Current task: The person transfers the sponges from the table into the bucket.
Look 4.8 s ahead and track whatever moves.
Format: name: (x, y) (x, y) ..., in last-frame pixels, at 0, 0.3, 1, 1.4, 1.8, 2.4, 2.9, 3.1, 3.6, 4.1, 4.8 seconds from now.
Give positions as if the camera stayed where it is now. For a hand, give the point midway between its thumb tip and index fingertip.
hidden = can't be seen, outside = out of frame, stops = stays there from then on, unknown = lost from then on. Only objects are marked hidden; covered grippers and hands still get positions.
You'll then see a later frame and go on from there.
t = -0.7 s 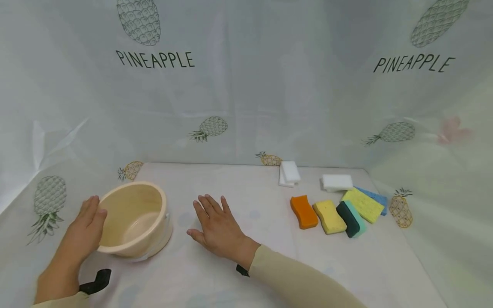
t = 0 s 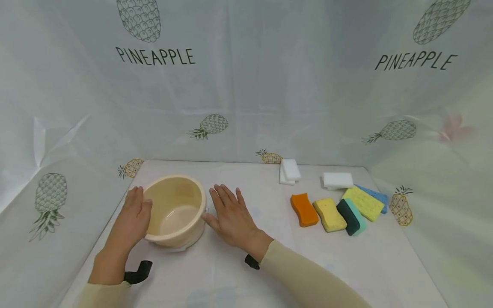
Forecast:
beige plastic bucket: (174, 211) (199, 209) (250, 210) (250, 210) (251, 211) stops
left hand: (139, 194) (168, 190) (228, 203) (227, 194) (227, 195) unknown
right hand: (206, 204) (223, 197) (272, 188) (273, 191) (272, 193) (274, 195) (297, 193) (309, 193) (353, 184) (381, 195) (378, 210)

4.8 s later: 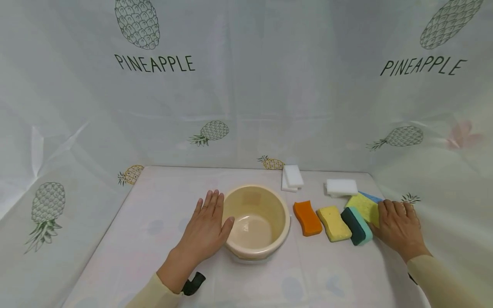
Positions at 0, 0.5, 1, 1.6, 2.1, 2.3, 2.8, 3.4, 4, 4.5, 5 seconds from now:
flat lemon-yellow sponge: (365, 209) (365, 209) (365, 208) (370, 205) (365, 192) (357, 186) (325, 180) (273, 188) (257, 213) (255, 217) (251, 237)
right hand: (384, 218) (380, 219) (381, 219) (388, 213) (384, 199) (374, 193) (344, 184) (290, 192) (271, 215) (267, 220) (263, 221)

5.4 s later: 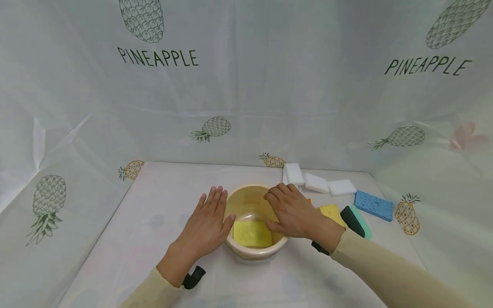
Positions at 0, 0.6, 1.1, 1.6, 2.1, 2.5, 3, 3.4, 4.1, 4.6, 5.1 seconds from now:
flat blue sponge: (374, 205) (374, 205) (374, 205) (374, 205) (374, 205) (373, 202) (369, 202) (368, 202) (369, 197) (363, 194) (345, 184)
right hand: (269, 211) (322, 175) (362, 181) (389, 196) (390, 205) (391, 208) (387, 209) (387, 209) (393, 206) (382, 203) (365, 192)

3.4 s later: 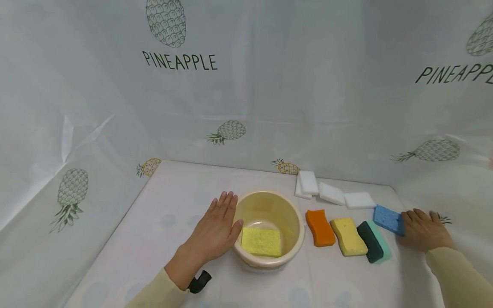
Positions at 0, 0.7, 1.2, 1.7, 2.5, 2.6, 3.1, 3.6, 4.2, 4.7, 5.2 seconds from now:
flat blue sponge: (390, 220) (391, 214) (384, 210) (365, 197) (302, 194) (294, 198) (269, 220) (262, 230) (261, 239) stops
right hand: (411, 227) (418, 225) (405, 220) (386, 207) (320, 200) (312, 205) (283, 223) (276, 227) (290, 219) (332, 206) (348, 215)

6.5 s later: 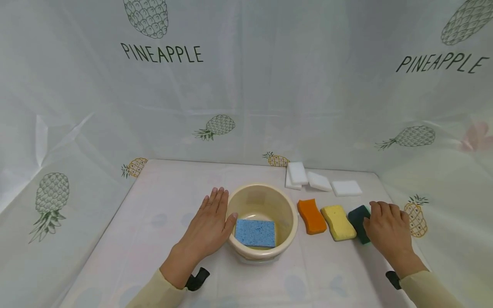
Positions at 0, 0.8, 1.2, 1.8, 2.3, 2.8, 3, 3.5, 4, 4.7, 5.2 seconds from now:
teal sponge with dark green scouring pad: (360, 223) (369, 223) (371, 225) (372, 218) (335, 190) (281, 190) (269, 198) (261, 207) (258, 219) stops
right hand: (378, 215) (383, 236) (385, 243) (387, 235) (350, 199) (295, 196) (280, 204) (271, 211) (268, 209) (298, 192) (343, 199)

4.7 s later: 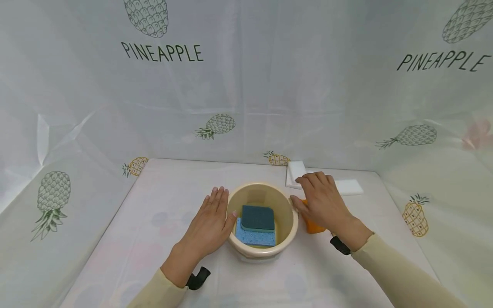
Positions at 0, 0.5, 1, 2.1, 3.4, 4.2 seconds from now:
thick yellow contoured sponge: (338, 219) (338, 219) (338, 219) (342, 221) (345, 218) (337, 207)
right hand: (298, 191) (344, 198) (352, 216) (357, 231) (359, 225) (353, 215)

